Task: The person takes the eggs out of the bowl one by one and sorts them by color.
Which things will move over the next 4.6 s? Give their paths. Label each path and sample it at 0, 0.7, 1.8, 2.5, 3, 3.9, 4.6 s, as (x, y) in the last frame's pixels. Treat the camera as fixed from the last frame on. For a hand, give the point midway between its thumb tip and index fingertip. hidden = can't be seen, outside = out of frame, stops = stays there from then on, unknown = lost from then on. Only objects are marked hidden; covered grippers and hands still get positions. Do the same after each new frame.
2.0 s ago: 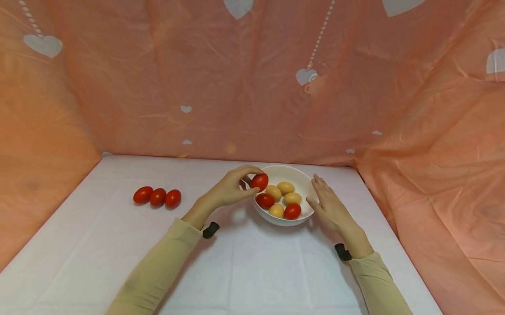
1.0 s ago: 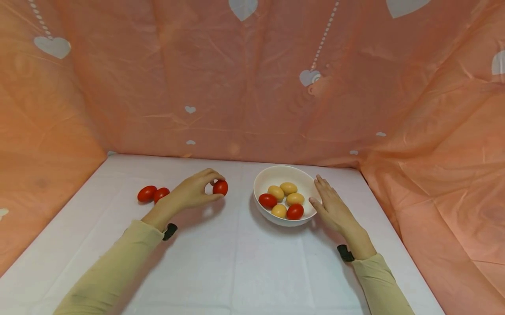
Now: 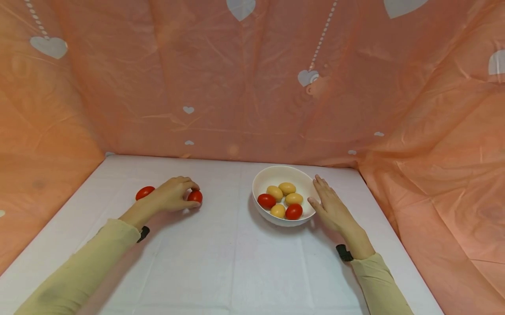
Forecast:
left hand: (195, 199) (190, 199) (202, 189) (236, 182) (265, 183) (272, 203) (271, 205)

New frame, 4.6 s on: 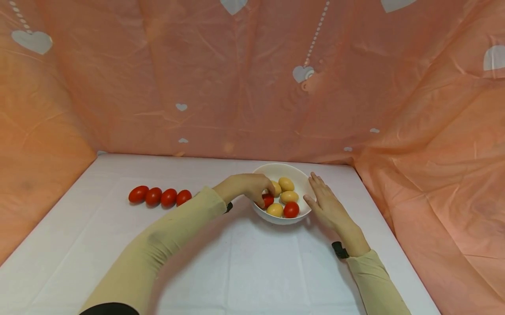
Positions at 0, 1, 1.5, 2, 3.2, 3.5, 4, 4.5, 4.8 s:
red egg: (267, 199) (270, 197) (272, 191) (264, 187) (223, 187) (213, 191) (203, 196) (200, 199) (199, 198)
left hand: (267, 203) (270, 198) (272, 194) (264, 189) (223, 188) (213, 192) (203, 198) (200, 200) (199, 200)

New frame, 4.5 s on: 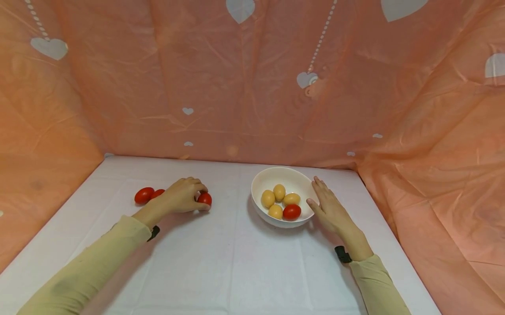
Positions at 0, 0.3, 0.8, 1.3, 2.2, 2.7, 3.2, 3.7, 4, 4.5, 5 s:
left hand: (204, 202) (203, 202) (202, 200) (211, 194) (246, 185) (270, 188) (290, 201) (292, 211) stops

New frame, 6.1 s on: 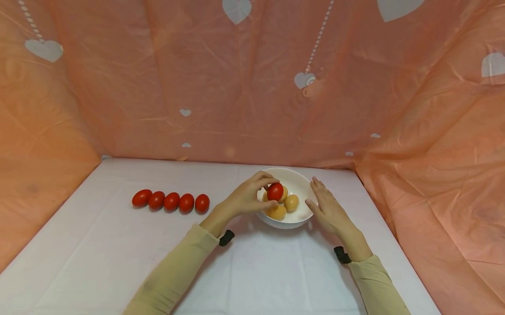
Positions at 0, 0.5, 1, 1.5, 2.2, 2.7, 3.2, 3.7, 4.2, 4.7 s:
red egg: (275, 192) (258, 186) (238, 191) (225, 194) (220, 201) stops
left hand: (275, 194) (258, 188) (238, 192) (225, 195) (220, 202) (218, 203) (218, 202) (219, 198) (231, 186) (251, 181)

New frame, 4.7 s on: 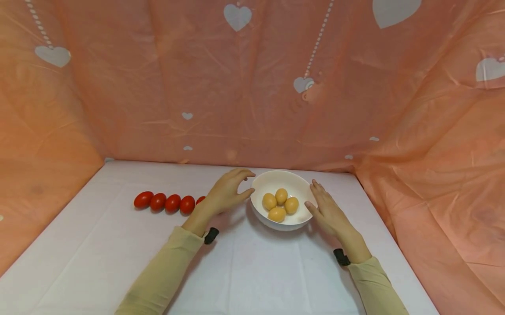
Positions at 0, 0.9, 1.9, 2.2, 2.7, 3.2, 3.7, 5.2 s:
yellow egg: (281, 196) (281, 196) (282, 196) (282, 196) (282, 196) (283, 194) (281, 190) (221, 202)
left hand: (251, 183) (281, 191) (283, 198) (283, 197) (282, 199) (283, 196) (281, 191) (221, 205)

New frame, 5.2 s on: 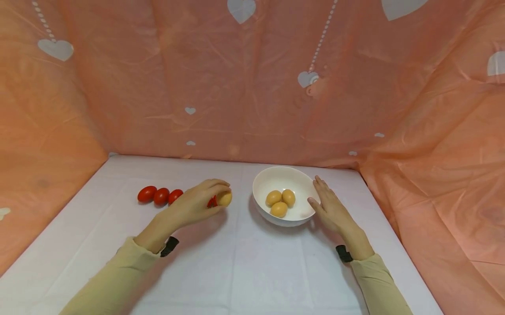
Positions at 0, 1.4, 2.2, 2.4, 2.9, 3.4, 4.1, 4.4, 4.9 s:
yellow egg: (224, 198) (145, 217) (129, 225) stops
left hand: (224, 201) (144, 218) (130, 226) (131, 227) (132, 227) (132, 224) (155, 201) (174, 194) (204, 187)

